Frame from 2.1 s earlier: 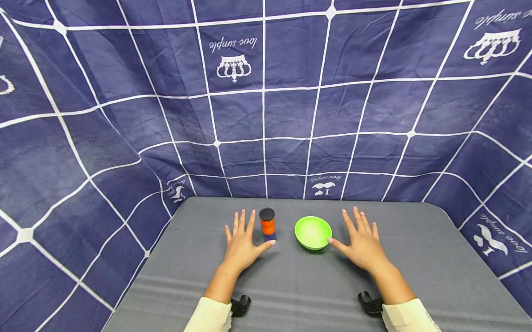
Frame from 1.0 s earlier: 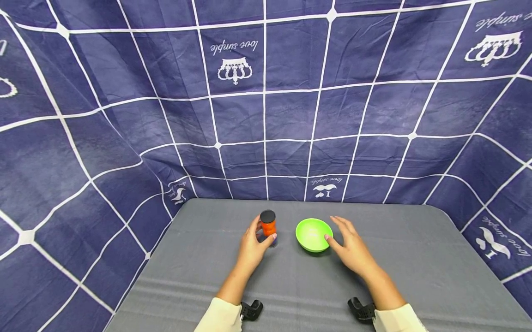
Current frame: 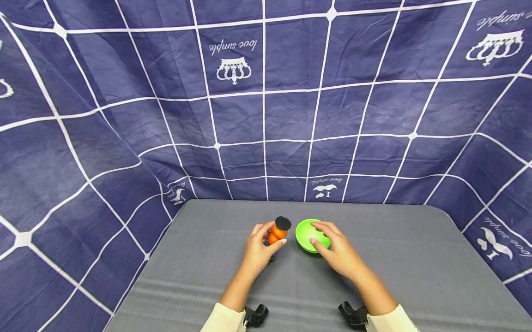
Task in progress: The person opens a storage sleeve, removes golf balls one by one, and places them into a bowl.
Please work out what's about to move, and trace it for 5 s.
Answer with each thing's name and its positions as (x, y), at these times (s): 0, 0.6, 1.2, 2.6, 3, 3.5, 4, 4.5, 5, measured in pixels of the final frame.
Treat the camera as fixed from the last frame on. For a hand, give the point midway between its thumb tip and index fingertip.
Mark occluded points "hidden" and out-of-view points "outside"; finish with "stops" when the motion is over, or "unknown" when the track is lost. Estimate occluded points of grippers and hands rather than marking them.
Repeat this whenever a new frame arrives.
clear plastic golf ball sleeve: (276, 240) (281, 242) (284, 250) (284, 253) (285, 253) (285, 251) (284, 247) (281, 244) (279, 241)
black sleeve cap: (283, 223) (294, 232) (303, 245) (305, 248) (306, 247) (306, 243) (312, 235) (328, 229) (346, 228)
orange golf ball: (280, 231) (288, 238) (294, 247) (296, 250) (297, 251) (296, 247) (293, 240) (286, 235) (281, 231)
orange golf ball: (274, 239) (278, 244) (283, 251) (284, 254) (285, 254) (285, 251) (284, 246) (280, 242) (277, 240)
left hand: (279, 234) (288, 242) (294, 253) (296, 256) (296, 256) (296, 253) (293, 245) (286, 239) (280, 235)
right hand: (310, 235) (299, 241) (298, 248) (299, 252) (301, 251) (301, 246) (310, 239) (325, 231) (343, 229)

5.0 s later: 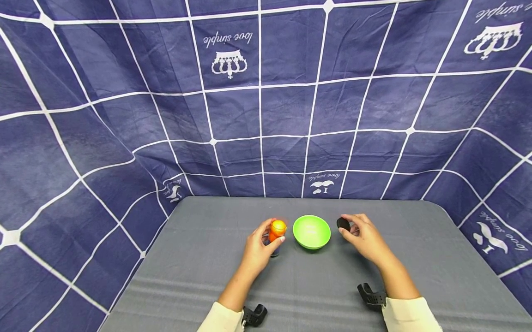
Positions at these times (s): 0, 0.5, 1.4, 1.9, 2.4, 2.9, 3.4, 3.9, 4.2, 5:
black sleeve cap: (343, 224) (344, 233) (340, 241) stops
orange golf ball: (278, 228) (280, 229) (280, 229) (279, 228) (282, 229) (286, 231) (292, 234) (294, 237) stops
left hand: (278, 231) (278, 233) (278, 233) (278, 233) (280, 234) (284, 237) stops
right hand: (340, 225) (341, 235) (337, 245) (337, 237) (332, 225) (323, 228) (311, 235) (305, 239) (302, 241) (300, 241)

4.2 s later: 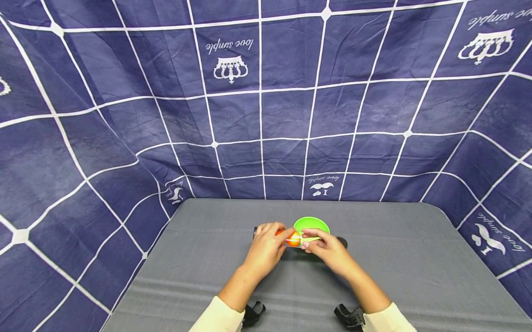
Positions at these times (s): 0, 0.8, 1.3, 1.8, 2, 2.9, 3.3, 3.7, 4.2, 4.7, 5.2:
orange golf ball: (293, 239) (294, 240) (301, 242) (302, 242) (303, 241) (308, 234) (308, 231) (305, 234) stops
left hand: (287, 241) (285, 239) (286, 240) (287, 242) (287, 243) (285, 240) (279, 235) (276, 234) (274, 235) stops

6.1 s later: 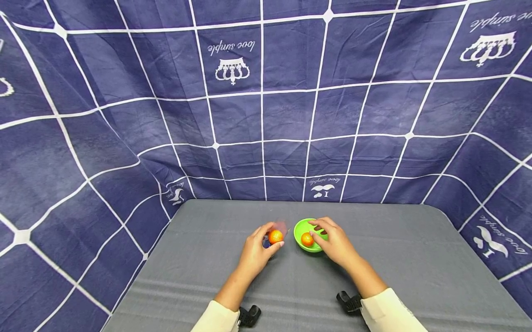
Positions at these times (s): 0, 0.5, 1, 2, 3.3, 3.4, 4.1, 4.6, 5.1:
orange golf ball: (276, 237) (277, 234) (278, 233) (278, 230) (301, 239) (301, 239) (303, 237) (305, 235) (310, 229)
blue golf ball: (268, 243) (269, 241) (271, 241) hidden (287, 234) (287, 234) (287, 234) (283, 235) (273, 238)
right hand: (308, 231) (307, 230) (307, 231) (301, 239) (300, 241) (300, 241) (302, 239) (305, 236) (309, 231)

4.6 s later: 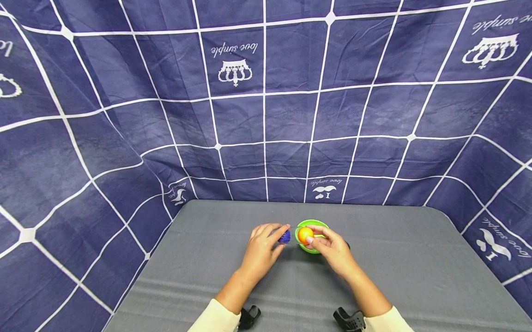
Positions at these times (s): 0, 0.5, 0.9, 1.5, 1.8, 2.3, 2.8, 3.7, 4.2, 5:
orange golf ball: (306, 236) (311, 230) (312, 232) (309, 240) (308, 240) (308, 242) (310, 243) (312, 243) stops
blue golf ball: (284, 236) (275, 239) (267, 241) (267, 241) (266, 241) (266, 241) (266, 241) (266, 240) (266, 238) hidden
left hand: (285, 239) (281, 236) (277, 233) (274, 232) (274, 232) (273, 232) (274, 232) (274, 232) (276, 231) (281, 231)

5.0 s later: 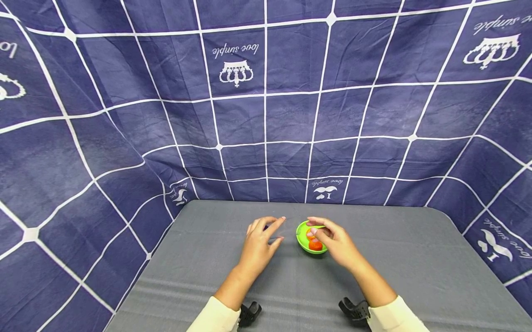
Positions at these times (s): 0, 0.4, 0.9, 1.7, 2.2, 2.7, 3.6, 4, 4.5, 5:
blue golf ball: hidden hidden hidden (301, 238) (302, 239) (303, 238) (310, 228) (315, 228) (321, 230) (323, 235)
right hand: (308, 228) (305, 233) (303, 237) (303, 241) (303, 241) (304, 240) (311, 231) (314, 228) (318, 232) (320, 236)

